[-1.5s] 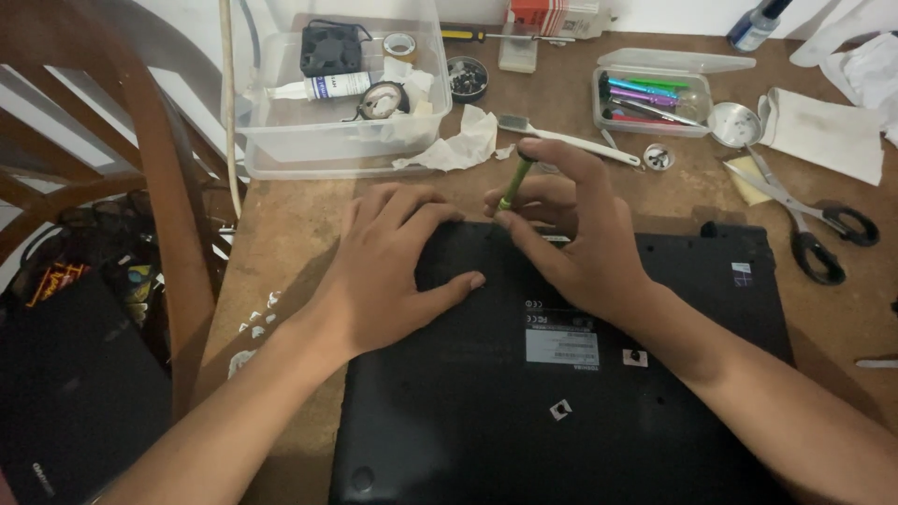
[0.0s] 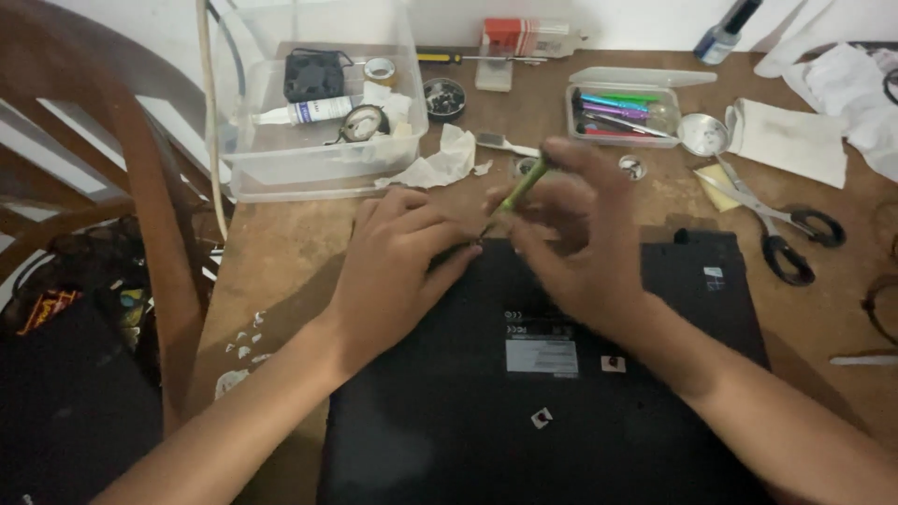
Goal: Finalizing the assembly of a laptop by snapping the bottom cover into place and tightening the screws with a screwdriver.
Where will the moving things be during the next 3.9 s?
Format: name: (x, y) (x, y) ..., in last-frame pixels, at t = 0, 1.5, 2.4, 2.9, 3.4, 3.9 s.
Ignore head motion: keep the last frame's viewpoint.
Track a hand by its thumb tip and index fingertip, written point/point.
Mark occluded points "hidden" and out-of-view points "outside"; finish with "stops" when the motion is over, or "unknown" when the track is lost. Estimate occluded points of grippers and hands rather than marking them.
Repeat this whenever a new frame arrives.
green precision screwdriver: (519, 191) (761, 275) stops
left hand: (475, 251)/(475, 239) (492, 223)/(453, 244) (372, 193)/(386, 225) (406, 277)/(398, 214) (398, 316)/(380, 234) (405, 279)/(374, 242)
right hand: (508, 211)/(558, 147) (579, 249)/(610, 247) (462, 252)/(506, 249) (441, 279)/(505, 252) (451, 299)/(514, 255) (450, 286)/(507, 253)

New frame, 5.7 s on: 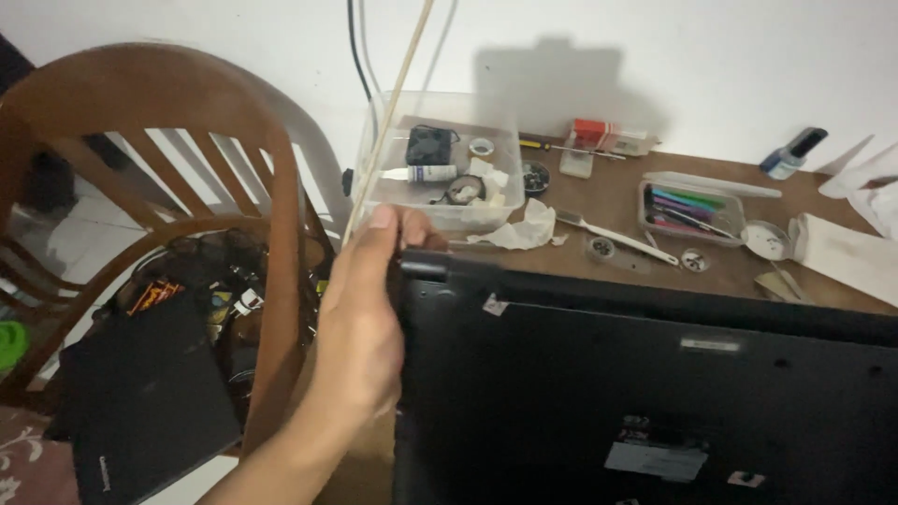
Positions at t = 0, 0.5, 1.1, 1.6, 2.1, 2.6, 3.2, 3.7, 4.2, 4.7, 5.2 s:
black laptop: (652, 452) (655, 453) (661, 450) (656, 449) (661, 455) (625, 434) (626, 437) (608, 415) stops
green precision screwdriver: hidden hidden hidden hidden hidden hidden hidden outside (725, 345) (729, 373) (720, 390)
left hand: (382, 208)/(419, 246) (394, 215)/(406, 251) (424, 221)/(423, 236) (431, 208)/(419, 234) (406, 201)/(404, 207) (446, 210)/(447, 233) (450, 216)/(450, 235) (467, 237)/(457, 241) (486, 258)/(465, 257) (494, 273)/(466, 265) (530, 311)/(510, 279)

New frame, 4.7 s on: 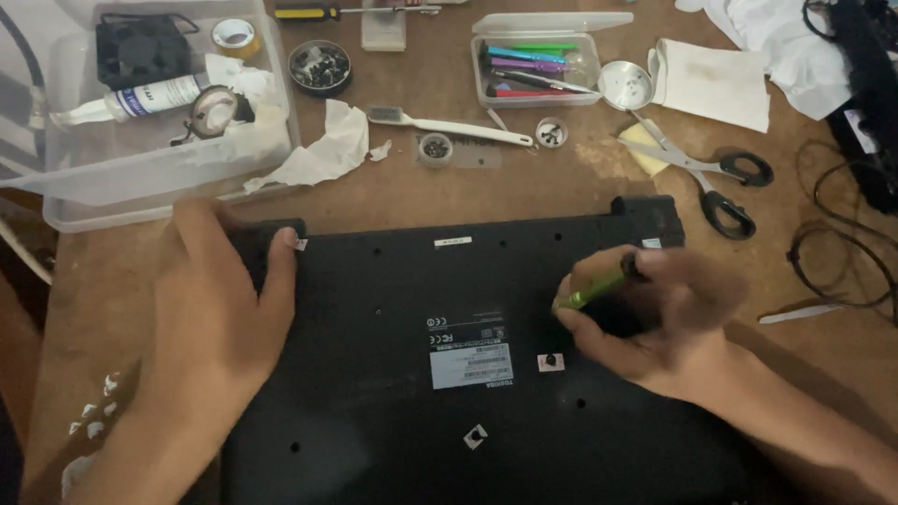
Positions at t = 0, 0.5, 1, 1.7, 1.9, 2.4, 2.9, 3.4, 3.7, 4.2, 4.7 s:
green precision screwdriver: (595, 288) (600, 308) (615, 293) (595, 292) (595, 292) (574, 294) (577, 286) (570, 293) (578, 294) (587, 281) (588, 304)
left hand: (284, 236)/(234, 238) (346, 277)/(302, 242) (396, 316)/(379, 271) (395, 302)/(376, 270) stops
right hand: (566, 318)/(652, 261) (566, 322)/(646, 284) (564, 310)/(663, 260) (578, 311)/(573, 297) (571, 333)/(602, 289) (579, 322)/(618, 266) (578, 311)/(632, 255) (563, 326)/(608, 262) (563, 327)/(619, 271) (564, 326)/(629, 250) (575, 324)/(624, 264)

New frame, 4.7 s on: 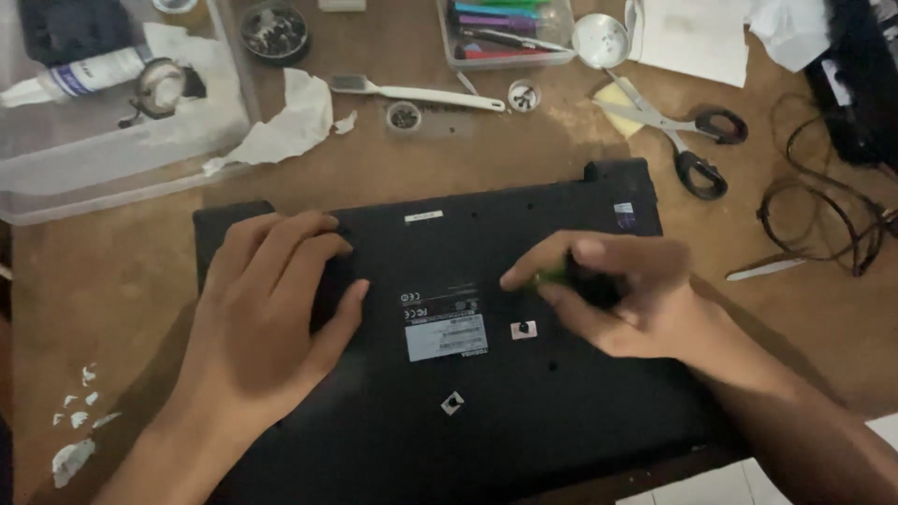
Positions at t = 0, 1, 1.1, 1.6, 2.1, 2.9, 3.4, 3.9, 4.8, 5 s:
green precision screwdriver: (556, 275) (556, 300) (556, 301) (556, 246) (552, 255) (561, 236) (562, 248) (556, 251) (569, 244) (554, 249)
left hand: (362, 279)/(344, 248) (356, 275)/(349, 252) (358, 271)/(358, 246) (368, 275)/(362, 239) (361, 281)/(354, 252) stops
right hand: (546, 293)/(586, 237) (562, 309)/(536, 264) (564, 298)/(530, 262) (543, 283)/(564, 221) (541, 280)/(553, 225) (561, 277)/(602, 187) (561, 259)/(555, 237) (542, 274)/(564, 238) (560, 279)/(613, 201) (551, 279)/(574, 201)

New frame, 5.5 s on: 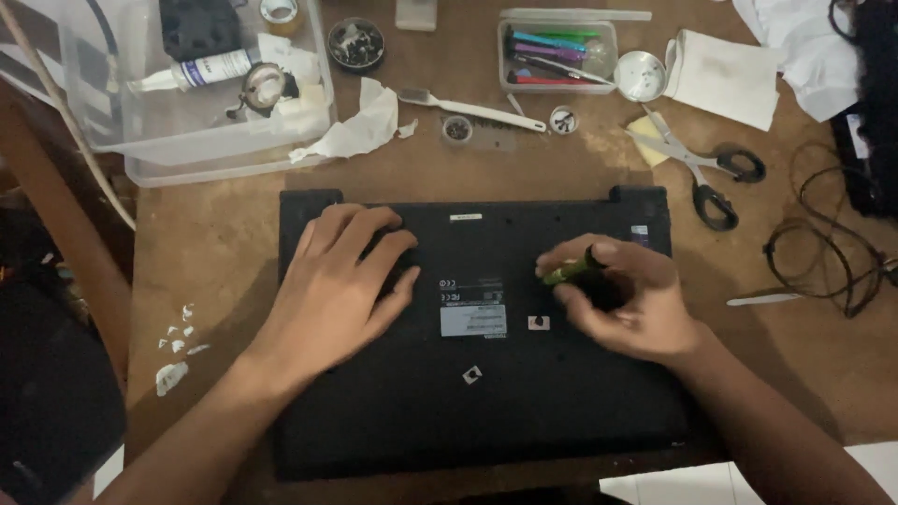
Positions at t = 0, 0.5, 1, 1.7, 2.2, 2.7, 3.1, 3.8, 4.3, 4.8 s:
green precision screwdriver: (571, 269) (585, 258) (616, 256) (649, 184) (593, 196) (584, 210) (599, 201) (601, 197) stops
left hand: (410, 269)/(406, 245) (410, 271)/(407, 243) (523, 320)/(517, 260) (450, 134)/(447, 137) (485, 235)/(480, 219) (485, 247)/(485, 231) stops
right hand: (563, 295)/(593, 247) (574, 291)/(621, 239) (583, 283)/(680, 230) (620, 211)/(700, 157) (568, 209)/(612, 168) (556, 208)/(591, 174) (560, 209)/(570, 190) (585, 210)/(624, 171) (566, 213)/(599, 175) (574, 215)/(605, 168)

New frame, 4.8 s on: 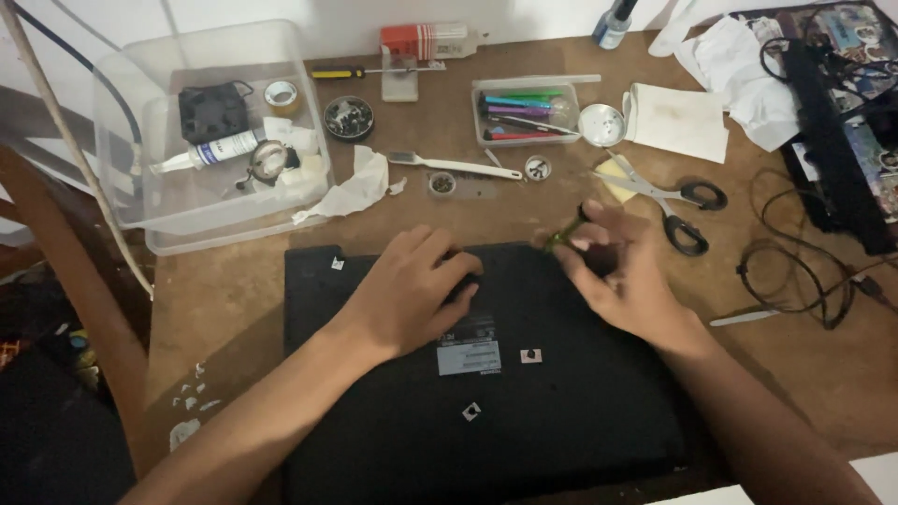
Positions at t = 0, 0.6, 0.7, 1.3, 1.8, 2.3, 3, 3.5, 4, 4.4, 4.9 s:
green precision screwdriver: (567, 230) (563, 225) (568, 231) (567, 224) (586, 215) (582, 240) (553, 227) (523, 232) (526, 246) (504, 245) (505, 251)
left hand: (472, 288)/(471, 272) (471, 287)/(470, 269) (471, 287)/(470, 270) (471, 287)/(469, 272) (470, 288)/(468, 271) (493, 267)/(491, 267) (439, 253)/(434, 246) (445, 271)/(435, 254) stops
right hand: (548, 251)/(572, 208) (573, 245)/(580, 218) (568, 241)/(584, 208) (558, 239)/(587, 194) (565, 227)/(585, 192) (563, 256)/(629, 226) (536, 250)/(582, 199) (502, 248)/(533, 204) (497, 250)/(523, 231) (483, 255)/(506, 239) (486, 268)/(489, 223)

